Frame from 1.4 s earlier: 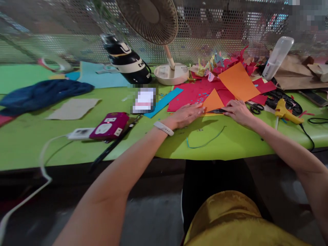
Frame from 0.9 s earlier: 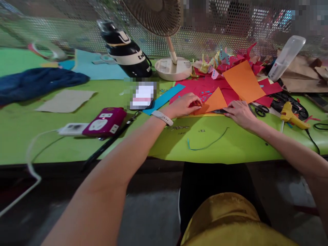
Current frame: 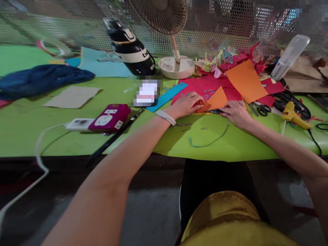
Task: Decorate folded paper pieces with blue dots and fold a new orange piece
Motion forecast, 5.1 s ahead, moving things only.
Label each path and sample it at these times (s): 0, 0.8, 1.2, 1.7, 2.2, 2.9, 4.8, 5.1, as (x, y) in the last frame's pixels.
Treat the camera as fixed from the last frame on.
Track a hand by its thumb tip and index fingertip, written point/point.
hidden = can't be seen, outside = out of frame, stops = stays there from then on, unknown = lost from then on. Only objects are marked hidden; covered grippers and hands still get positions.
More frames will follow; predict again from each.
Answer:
orange paper triangle: (218, 100) (218, 100) (217, 102) (221, 94) (218, 99) (216, 97) (222, 115) (221, 116)
orange paper triangle: hidden hidden hidden (214, 104) (235, 102) (260, 99) stops
orange utility knife: (226, 112) (216, 116) (225, 128) (253, 103) stops
left hand: (203, 106)/(203, 105) (203, 106)/(204, 105) (205, 111)/(199, 101) (205, 107)/(200, 103) (209, 107)/(201, 103) (206, 106)/(204, 104) (216, 125)/(214, 123) (216, 125)/(213, 126)
right hand: (222, 113)/(218, 111) (217, 118)/(213, 115) (229, 130)/(226, 123) (224, 104)/(225, 102) unknown

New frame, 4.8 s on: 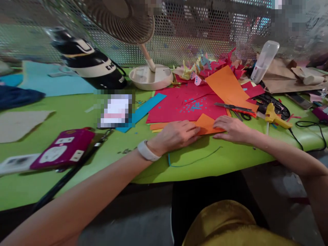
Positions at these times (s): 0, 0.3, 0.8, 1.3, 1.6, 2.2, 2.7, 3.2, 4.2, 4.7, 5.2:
left hand: (201, 136)/(199, 133) (201, 137)/(198, 136) (200, 132)/(192, 135) (180, 127)/(174, 130) (220, 159)/(212, 129) (218, 157)/(210, 130) (215, 158)/(209, 130) (216, 158)/(210, 129) (198, 160)/(192, 132) (198, 163)/(190, 133) (197, 160)/(189, 132)
right hand: (214, 135)/(212, 130) (213, 133)/(214, 133) (212, 130)/(216, 130) (212, 130)/(215, 131) (213, 129)/(215, 131) (212, 130)/(216, 131) (228, 119)/(230, 118) (203, 148)/(206, 127) (221, 133)/(224, 123) (199, 135)/(211, 136) (234, 127)/(245, 128)

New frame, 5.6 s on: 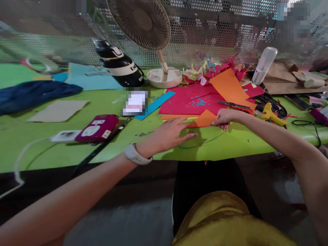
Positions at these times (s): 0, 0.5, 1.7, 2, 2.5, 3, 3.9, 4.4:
left hand: (195, 134)/(192, 124) (212, 129)/(200, 130) (193, 128)/(195, 127) (192, 127)/(193, 130) (194, 123)/(194, 125) (202, 131)/(205, 123) (207, 141)/(204, 124) (207, 141)/(203, 123)
right hand: (208, 128)/(220, 128) (209, 128)/(221, 128) (217, 127)/(217, 127) (218, 126)/(216, 127) (214, 121)/(214, 123) (213, 121)/(213, 121) (214, 121)/(212, 116) (203, 139)/(203, 124)

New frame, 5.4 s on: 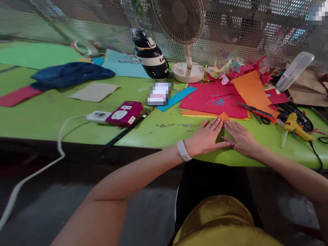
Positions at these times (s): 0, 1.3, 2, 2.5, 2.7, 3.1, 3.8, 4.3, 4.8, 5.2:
orange paper triangle: (224, 117) (223, 122) (222, 121) (223, 122) (222, 122) (226, 121) (223, 122) (223, 122) (224, 104) (224, 108)
left hand: (233, 144)/(223, 122) (220, 148)/(211, 122) (220, 149)/(212, 123) (216, 148)/(209, 124) (212, 147)/(206, 124) (229, 126)/(214, 129) (203, 131)/(191, 130) (203, 123)/(189, 127) (225, 104)/(221, 111) (226, 105)/(224, 107)
right hand: (223, 139)/(223, 125) (236, 141)/(236, 126) (220, 130)/(233, 132) (231, 131)/(242, 133) (234, 130)/(245, 133) (233, 130)/(244, 133) (240, 131)/(252, 134) (234, 130)/(238, 126) (229, 115)/(235, 118) (235, 119)/(224, 110)

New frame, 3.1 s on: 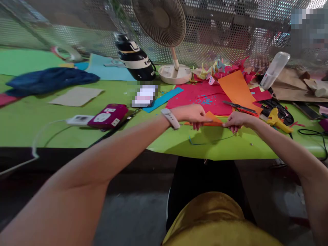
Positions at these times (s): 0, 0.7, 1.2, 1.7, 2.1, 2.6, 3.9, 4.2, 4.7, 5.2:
orange paper triangle: (211, 119) (209, 120) (209, 121) (207, 102) (208, 107) (209, 109) (212, 107) stops
left hand: (214, 123)/(199, 127) (190, 130)/(177, 130) (188, 122)/(174, 127) (207, 102)/(205, 109) (210, 104)/(208, 106) (210, 103)/(208, 106) (216, 112)/(219, 110) (215, 110)/(217, 110) stops
right hand: (220, 127)/(230, 130) (226, 128)/(238, 130) (220, 127)/(224, 124) (212, 113)/(219, 115) (220, 116)/(208, 109) (214, 120)/(206, 119) (214, 115)/(214, 108) (212, 114)/(213, 107) (213, 111)/(212, 108) (214, 111)/(213, 102)

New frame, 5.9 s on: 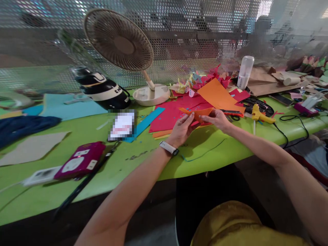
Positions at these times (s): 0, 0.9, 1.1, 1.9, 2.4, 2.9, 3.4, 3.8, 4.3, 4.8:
orange paper triangle: (201, 115) (200, 118) (197, 116) (197, 117) (195, 117) (192, 115) (194, 118) (191, 119) (194, 117) (198, 118)
left hand: (195, 114)/(196, 114) (196, 115)/(198, 116) (203, 121)/(202, 118) (203, 123)/(202, 119) (203, 123)/(201, 121) (199, 122)/(196, 121) (202, 123)/(202, 122) (202, 124)/(203, 122) (199, 124)/(199, 125) (200, 127)/(200, 126)
right hand: (200, 118)/(200, 114) (203, 116)/(204, 119) (201, 117)/(204, 120) (202, 117)/(203, 119) (201, 118)/(203, 121) (214, 100)/(215, 112) (201, 117)/(207, 122) (199, 118)/(207, 123) (202, 116)/(207, 122) (200, 126)/(204, 126)

